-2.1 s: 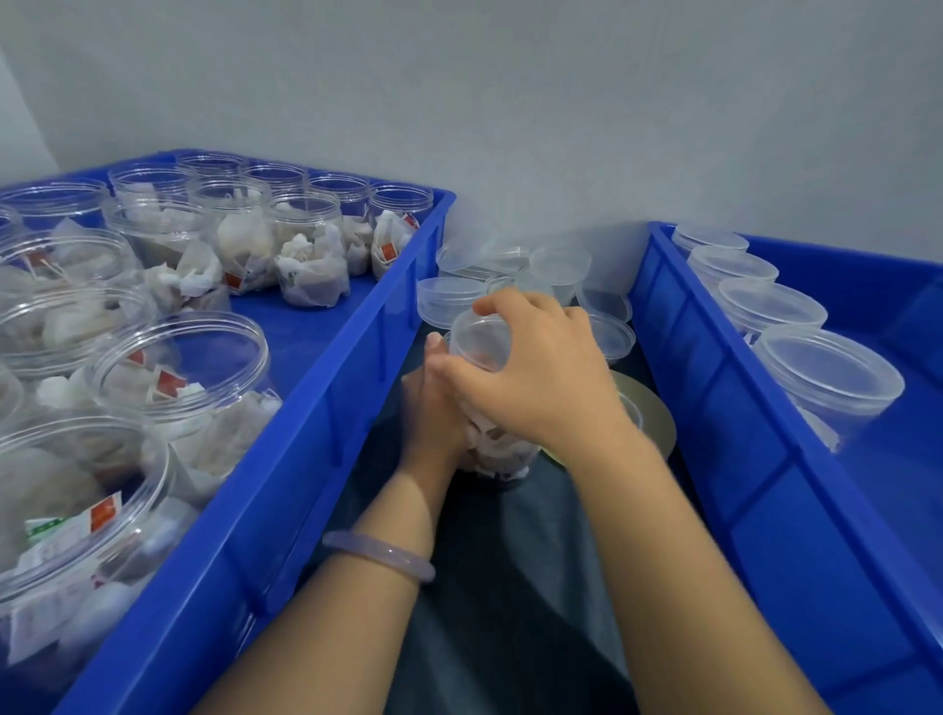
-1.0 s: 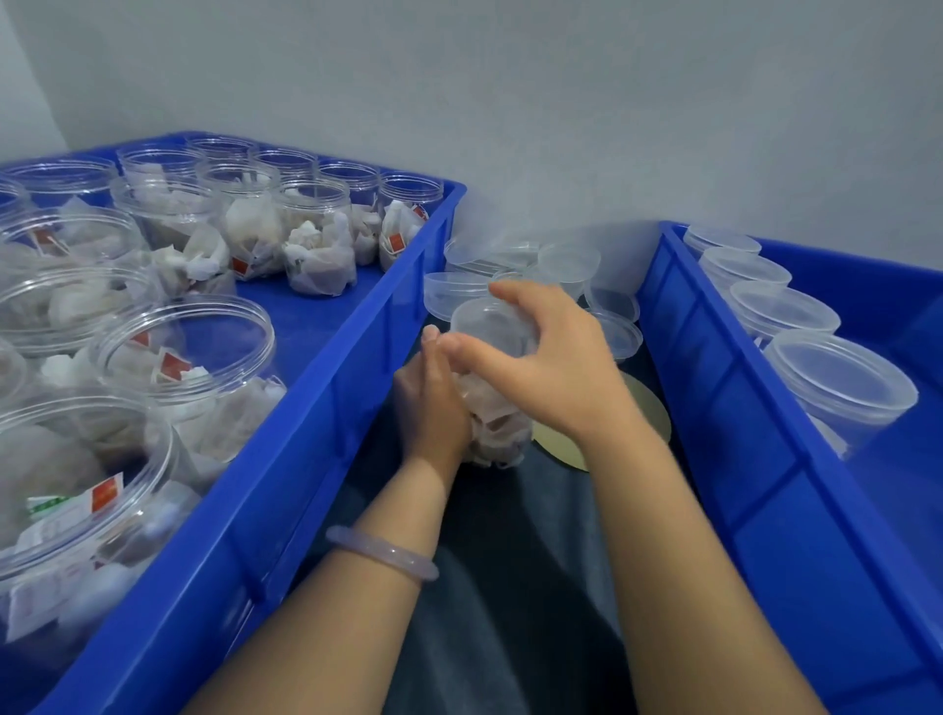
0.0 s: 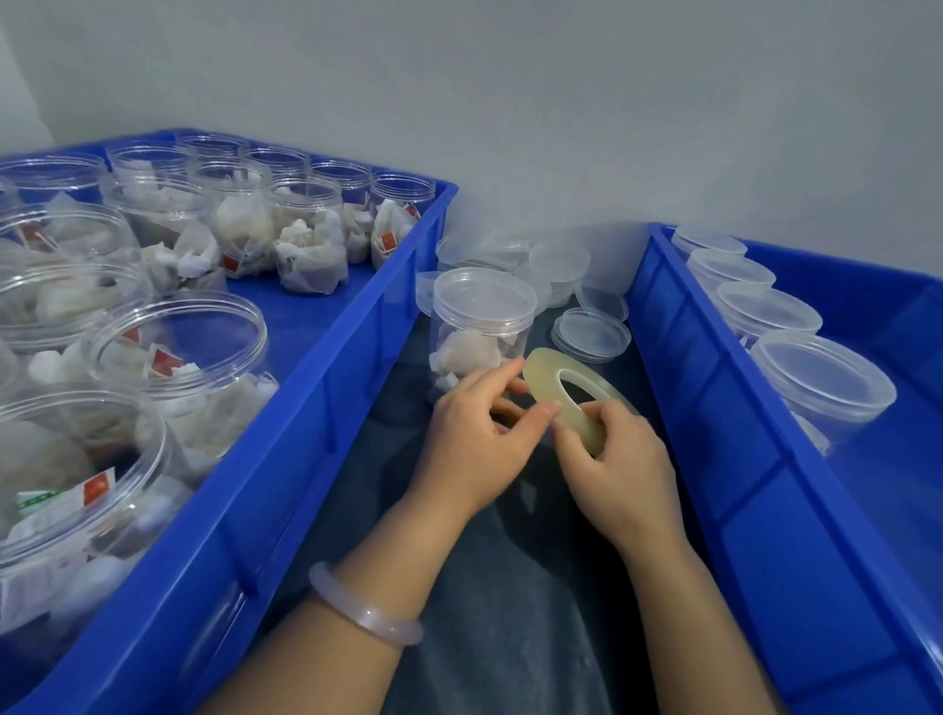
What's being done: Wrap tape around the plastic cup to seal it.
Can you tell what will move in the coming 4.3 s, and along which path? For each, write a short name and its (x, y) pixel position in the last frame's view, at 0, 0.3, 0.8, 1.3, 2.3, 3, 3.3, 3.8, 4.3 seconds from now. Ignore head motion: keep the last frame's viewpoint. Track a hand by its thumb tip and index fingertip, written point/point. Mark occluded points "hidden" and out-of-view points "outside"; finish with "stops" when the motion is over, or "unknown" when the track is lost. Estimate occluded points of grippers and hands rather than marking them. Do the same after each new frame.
roll of clear yellowish tape: (584, 401) (580, 402) (579, 413) (597, 428) (566, 329) (568, 342) (564, 341) stops
left hand: (545, 402)/(525, 358) (524, 400)/(530, 386) (527, 403)/(525, 409) (521, 397)/(519, 410) (496, 343)/(493, 347) (491, 339)/(481, 347) (487, 338)/(477, 348) (485, 338)/(474, 343) (490, 331)/(425, 273)
right hand: (556, 419)/(571, 435) (549, 425)/(559, 424) (539, 426)/(557, 435) (529, 444)/(530, 383) (519, 342)/(526, 349) (510, 327)/(518, 329) (509, 326)/(523, 328) (501, 330)/(528, 272) (503, 329)/(521, 273)

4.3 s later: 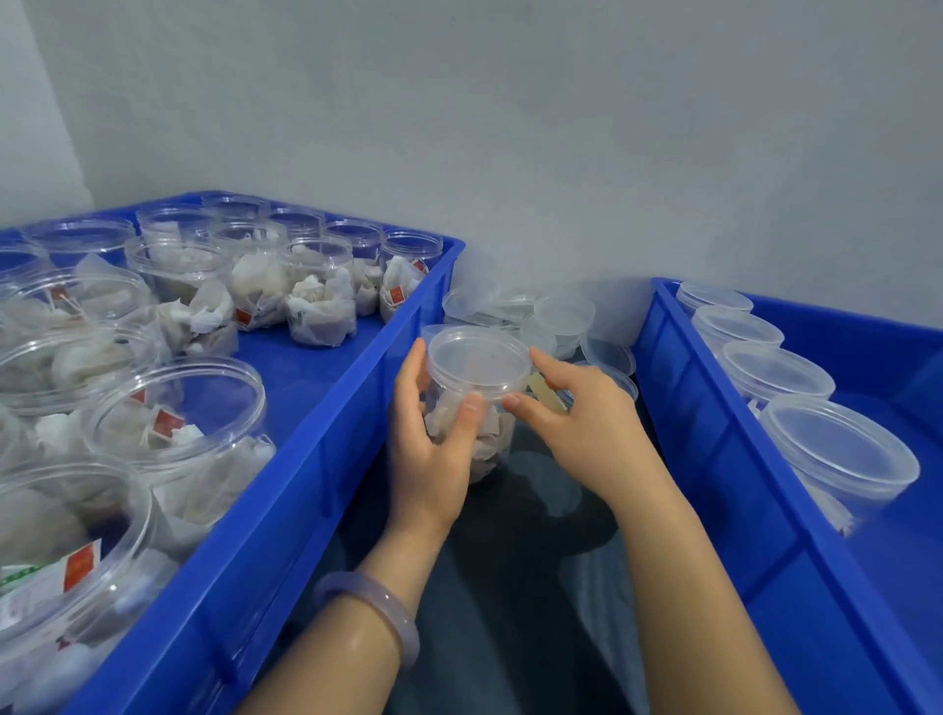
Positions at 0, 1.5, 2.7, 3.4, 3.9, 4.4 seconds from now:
clear plastic cup with tea bags: (474, 410) (494, 472) (503, 457) (500, 474) (505, 479) (490, 469)
translucent round plastic lid: (479, 358) (507, 389) (499, 382) (503, 392) (512, 399) (489, 392)
roll of clear yellowish tape: (561, 401) (651, 483) (629, 474) (647, 477) (643, 493) (628, 494)
left hand: (489, 393)/(426, 334) (489, 395)/(495, 393) (523, 420)/(468, 359) (511, 409)/(493, 386) (517, 422)/(498, 380) (529, 423)/(459, 362)
right hand: (502, 390)/(521, 333) (543, 435)/(537, 379) (512, 400)/(503, 375) (531, 426)/(536, 357) (541, 440)/(524, 392) (508, 429)/(490, 400)

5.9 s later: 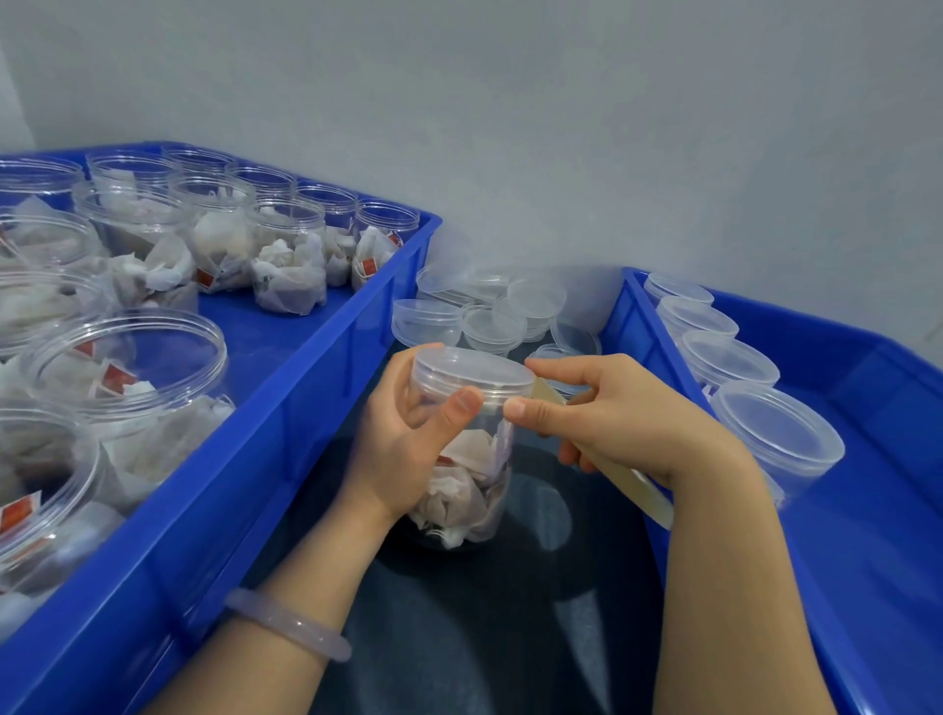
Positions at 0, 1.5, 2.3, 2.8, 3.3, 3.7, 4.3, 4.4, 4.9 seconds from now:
clear plastic cup with tea bags: (464, 450) (456, 450) (459, 446) (451, 442) (445, 446) (448, 451) (460, 451) (451, 441) (452, 468)
roll of clear yellowish tape: (604, 456) (597, 448) (590, 455) (584, 456) (589, 457) (585, 451) (595, 457) (597, 455) (586, 463)
left hand: (480, 397)/(459, 354) (469, 398)/(436, 348) (483, 397)/(438, 327) (513, 430)/(424, 324) (502, 406)/(430, 327) (502, 407)/(441, 337) (509, 424)/(445, 327) (500, 418)/(432, 322) (495, 435)/(462, 350)
right hand: (503, 408)/(505, 350) (515, 409)/(495, 339) (490, 398)/(485, 346) (485, 386)/(486, 331) (488, 431)/(480, 357) (509, 418)/(483, 342) (514, 438)/(493, 351) (523, 428)/(496, 359) (510, 428)/(484, 350)

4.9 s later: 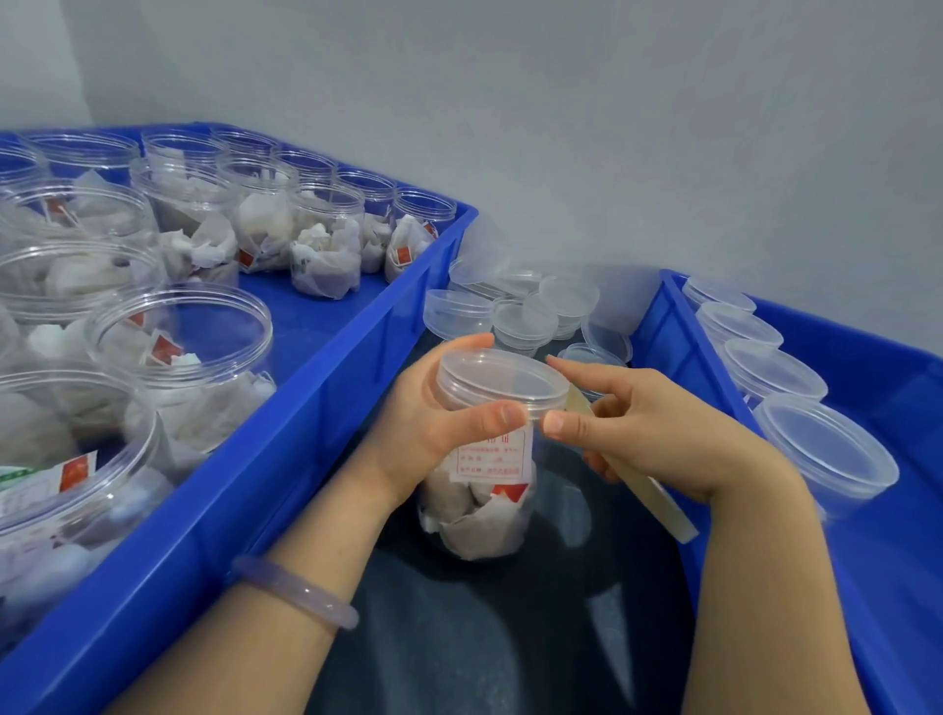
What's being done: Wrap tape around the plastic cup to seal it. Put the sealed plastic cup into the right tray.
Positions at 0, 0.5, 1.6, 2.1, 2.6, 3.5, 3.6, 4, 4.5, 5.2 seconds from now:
clear plastic cup with tea bags: (486, 460) (492, 436) (494, 438) (501, 421) (501, 414) (502, 402) (499, 402) stops
translucent round plastic lid: (502, 379) (503, 365) hidden hidden hidden (516, 350) (513, 348) (515, 354) stops
roll of clear yellowish tape: (631, 464) (626, 456) (648, 454) (605, 416) (649, 515) (625, 511) stops
left hand: (536, 429)/(499, 343) (556, 434)/(480, 315) (559, 456)/(563, 375) (545, 387)/(533, 365) (576, 420)/(540, 365) (455, 339)/(483, 343) (449, 340)/(481, 340) (448, 350)/(481, 347) stops
right hand: (551, 423)/(522, 344) (527, 407)/(519, 334) (547, 424)/(528, 355) (553, 427)/(553, 428) (539, 496)/(581, 420) (559, 394)/(571, 362) (544, 396)/(571, 362) (566, 406)/(564, 388) (566, 407)/(560, 392) (553, 411)/(557, 415)

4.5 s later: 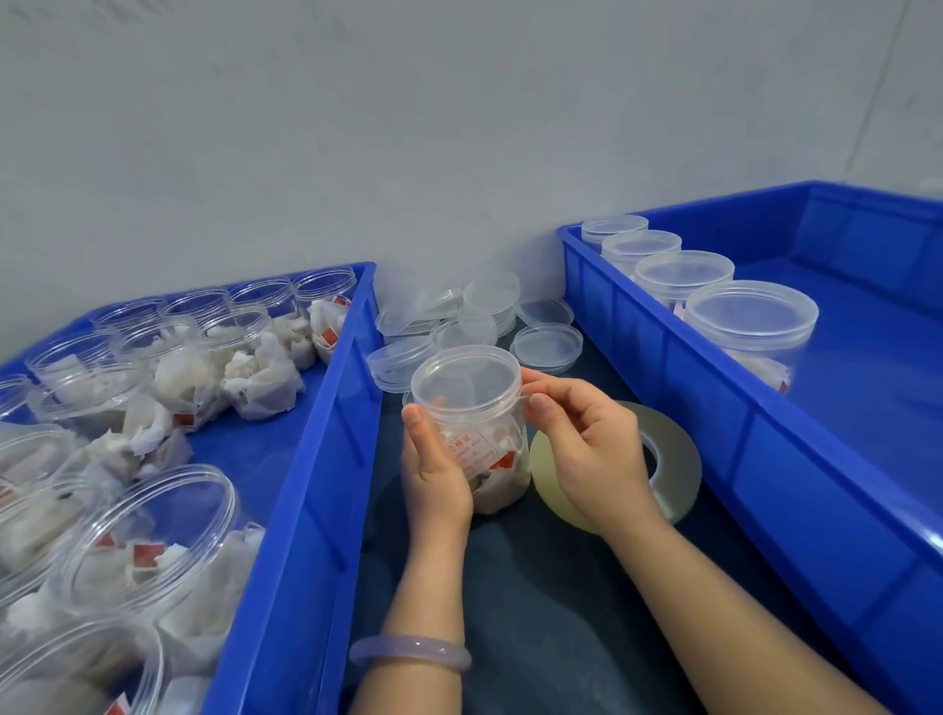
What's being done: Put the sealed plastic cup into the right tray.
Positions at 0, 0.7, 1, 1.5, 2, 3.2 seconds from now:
clear plastic cup with tea bags: (474, 433) (476, 435) (478, 441) (488, 468) (484, 461) (489, 475)
translucent round plastic lid: (466, 379) (468, 380) (470, 385) (477, 402) (475, 398) (483, 423)
left hand: (406, 409)/(437, 386) (408, 410)/(440, 385) (408, 413)/(457, 389) (398, 403)/(495, 402) (401, 406)/(473, 386) (420, 384)/(460, 375)
right hand: (530, 401)/(517, 393) (521, 411)/(526, 414) (514, 415)/(535, 400) (535, 415)/(518, 381) (534, 404)/(515, 371) (434, 498)/(498, 360)

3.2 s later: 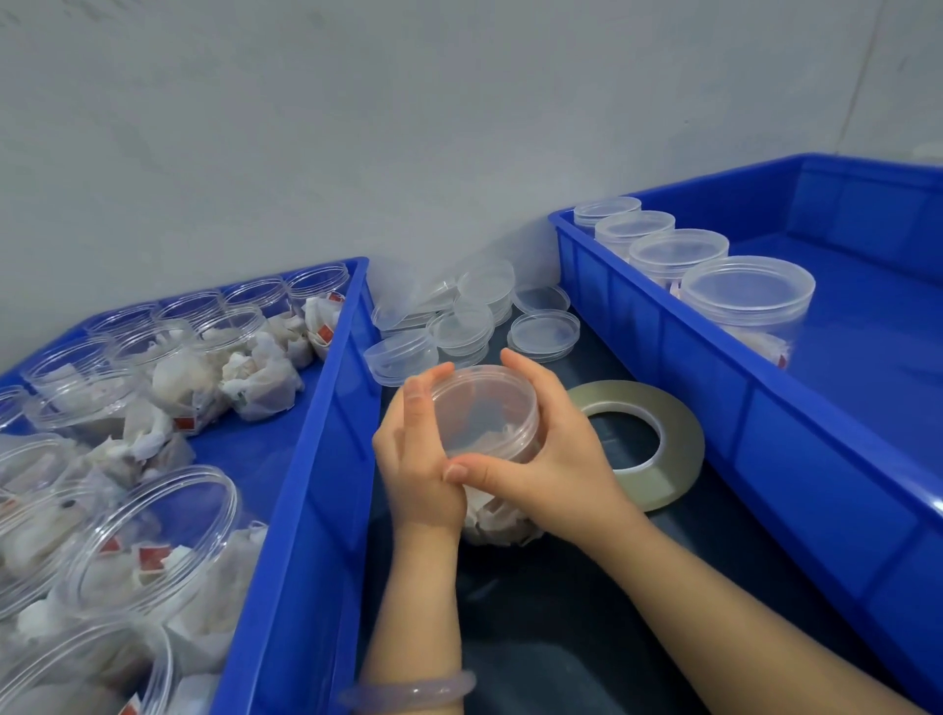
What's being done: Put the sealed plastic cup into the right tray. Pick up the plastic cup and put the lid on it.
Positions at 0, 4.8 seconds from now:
clear plastic cup with tea bags: (491, 463) (839, 381)
translucent round plastic lid: (482, 411) (835, 339)
clear plastic cup with tea bags: (168, 570) (487, 438)
left hand: (417, 375)/(457, 364) (386, 369)/(444, 365)
right hand: (436, 488)/(494, 348) (507, 347)/(494, 334)

